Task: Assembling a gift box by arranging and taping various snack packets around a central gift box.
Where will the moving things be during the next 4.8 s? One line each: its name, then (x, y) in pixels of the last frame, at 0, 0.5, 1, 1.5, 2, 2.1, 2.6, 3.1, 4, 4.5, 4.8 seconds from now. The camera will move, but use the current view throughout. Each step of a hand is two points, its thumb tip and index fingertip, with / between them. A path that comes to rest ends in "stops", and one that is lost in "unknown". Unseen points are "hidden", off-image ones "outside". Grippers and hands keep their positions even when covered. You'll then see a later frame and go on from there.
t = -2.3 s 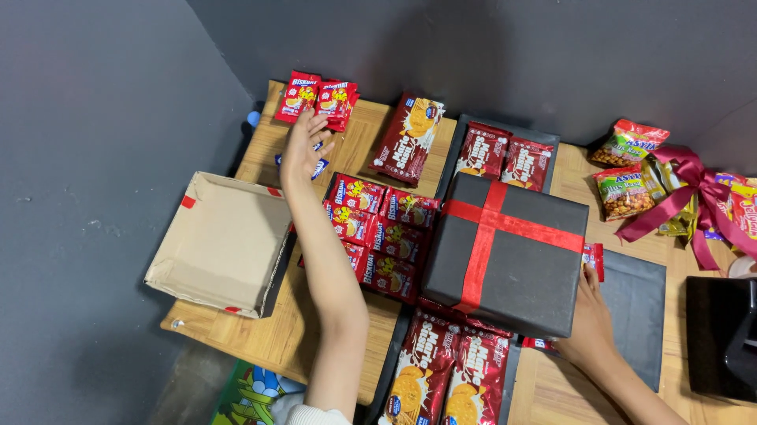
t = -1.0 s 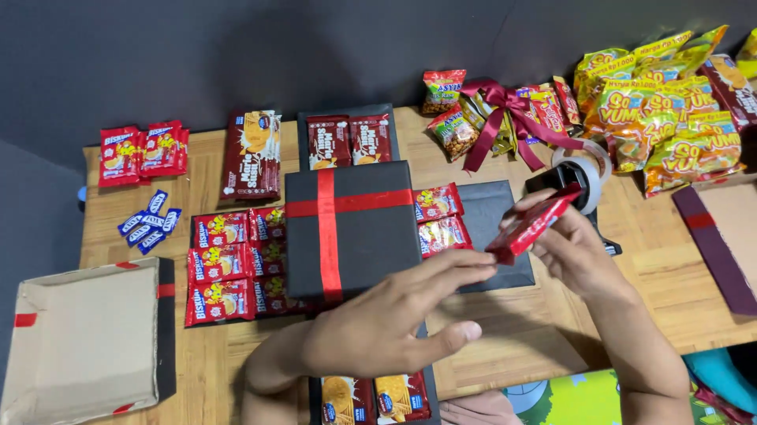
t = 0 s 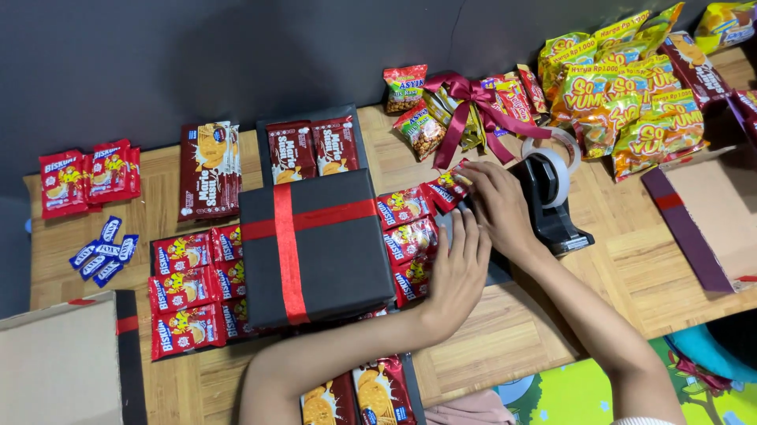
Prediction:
left hand: (478, 249)/(479, 225) (463, 236)/(439, 203) (463, 233)/(440, 199) (462, 238)/(443, 199) (463, 237)/(443, 201) (462, 237)/(443, 202) (463, 235)/(452, 194) (463, 235)/(450, 202) (470, 240)/(450, 202) stops
right hand: (471, 188)/(457, 167) (468, 202)/(461, 172) (459, 199)/(463, 170) (464, 206)/(449, 182) (452, 197)/(448, 184) (451, 198)/(448, 184) (455, 194)/(452, 182) (469, 204)/(469, 179) (490, 191)/(482, 169) (594, 209)/(593, 193) (585, 222)/(589, 227)

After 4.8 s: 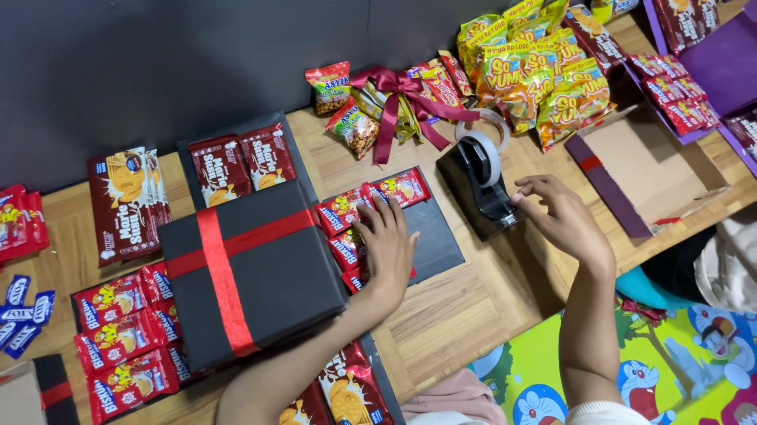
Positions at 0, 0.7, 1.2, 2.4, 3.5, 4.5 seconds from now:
piece of clear tape: hidden hidden (530, 211) (520, 231) (533, 240) (466, 248)
right hand: (518, 198)/(523, 201) (520, 197)/(522, 203) (539, 217)/(541, 224) (526, 224)/(522, 224) (537, 242)/(533, 244) (479, 252)/(475, 249)

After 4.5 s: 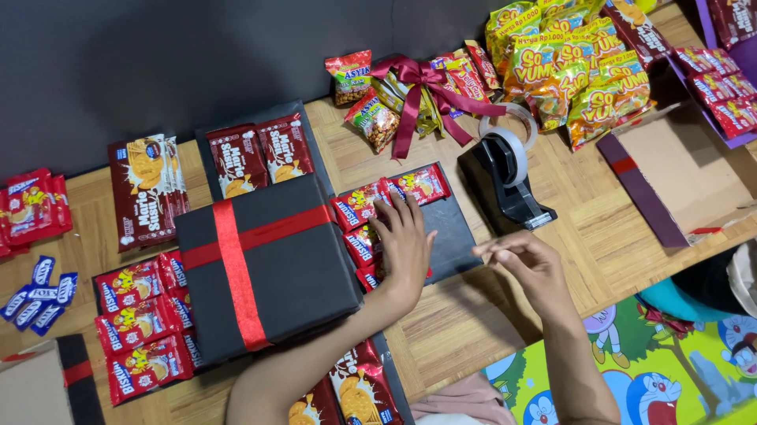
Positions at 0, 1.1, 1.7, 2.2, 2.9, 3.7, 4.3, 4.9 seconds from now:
piece of clear tape: (483, 249) (417, 171) hidden hidden hidden hidden hidden hidden
right hand: (495, 254)/(491, 251) (418, 173)/(418, 170) (412, 174)/(420, 152) (413, 176)/(415, 171) (415, 156)/(418, 161) (413, 155)/(420, 153) (408, 113)/(415, 112) (425, 162)/(421, 158)

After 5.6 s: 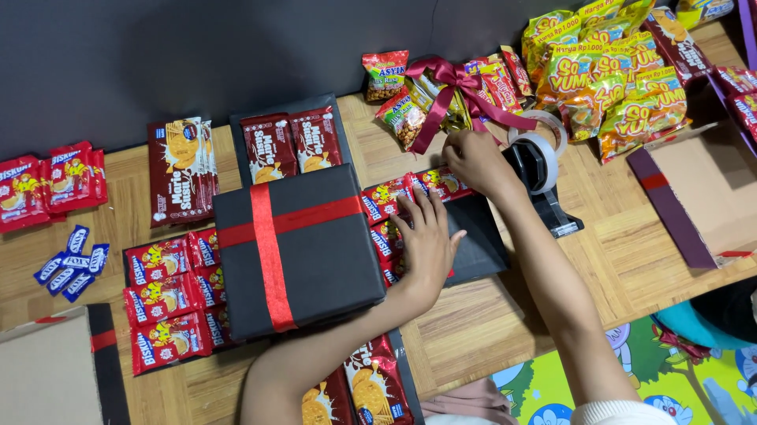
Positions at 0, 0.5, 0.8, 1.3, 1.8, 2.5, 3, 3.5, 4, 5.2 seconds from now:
red Biskuat packet: (22, 191) (22, 191) (22, 191) (22, 191) (22, 191) (22, 191) (22, 191) (22, 191) (22, 191) outside
left hand: (463, 229)/(432, 192) (463, 230)/(432, 191) (463, 230)/(432, 191) (463, 231)/(434, 191) (463, 230)/(433, 191) (463, 230)/(433, 192) (459, 232)/(432, 195) (468, 243)/(443, 199) (206, 366)/(272, 294) outside/(12, 204)
right hand: (452, 146)/(448, 158) (451, 152)/(437, 152) (449, 153)/(439, 153) (445, 158)/(446, 165) (439, 162)/(446, 172) (442, 167)/(438, 162) (450, 159)/(449, 155) (443, 178)/(442, 176) (427, 172)/(422, 171) (418, 180)/(419, 185)

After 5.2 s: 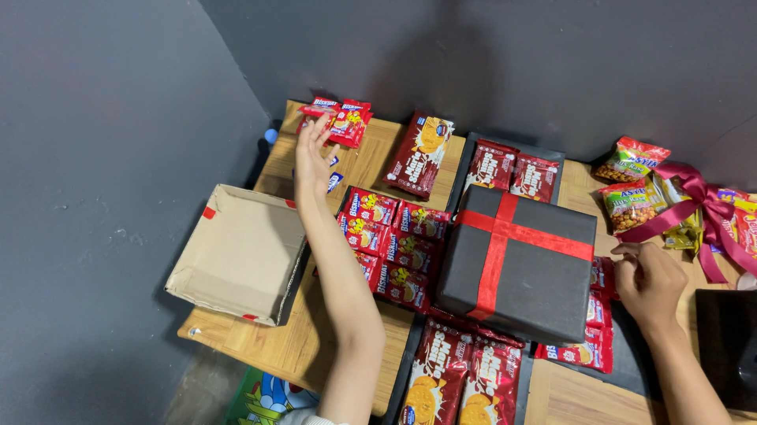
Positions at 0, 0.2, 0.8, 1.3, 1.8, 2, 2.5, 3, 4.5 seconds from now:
red Biskuat packet: (319, 113) (324, 91) (531, 281) (700, 351) (698, 332) (672, 325) (666, 320) (665, 319) (674, 325)
left hand: (310, 125)/(324, 114) (307, 121)/(338, 104) (532, 224)/(522, 186) (635, 359)/(712, 315) (687, 324)/(727, 291) (641, 311)/(675, 288) (639, 324)/(655, 294) (645, 323)/(656, 295) (644, 322)/(648, 300)
right hand: (629, 260)/(628, 265) (629, 260)/(627, 265) (634, 269)/(622, 263) (699, 273)/(682, 265) (697, 322)/(696, 299) (689, 318)/(683, 302) (680, 314)/(689, 303) (676, 315)/(688, 309) outside

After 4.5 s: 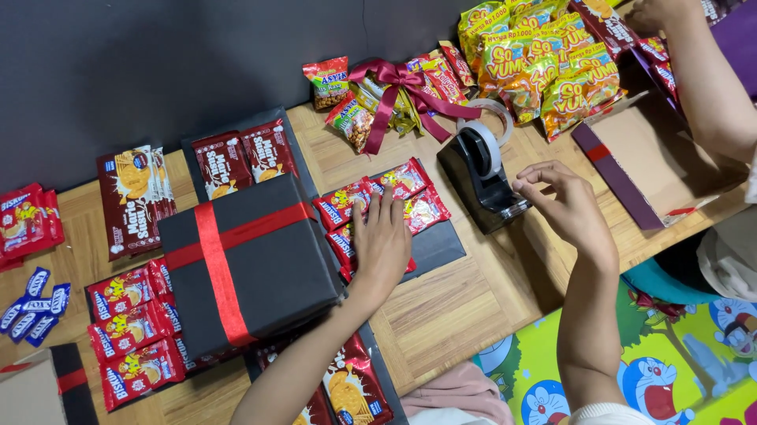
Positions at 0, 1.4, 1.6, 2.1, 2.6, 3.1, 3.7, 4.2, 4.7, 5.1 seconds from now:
right hand: (517, 189)/(520, 190) (441, 228)/(439, 222) (417, 198)/(415, 193) (412, 197)/(412, 195) (409, 199)/(409, 194) (409, 198)/(407, 189) (407, 199)/(413, 190) (409, 200)/(407, 192) (415, 200)/(408, 196) (423, 202)/(418, 198)

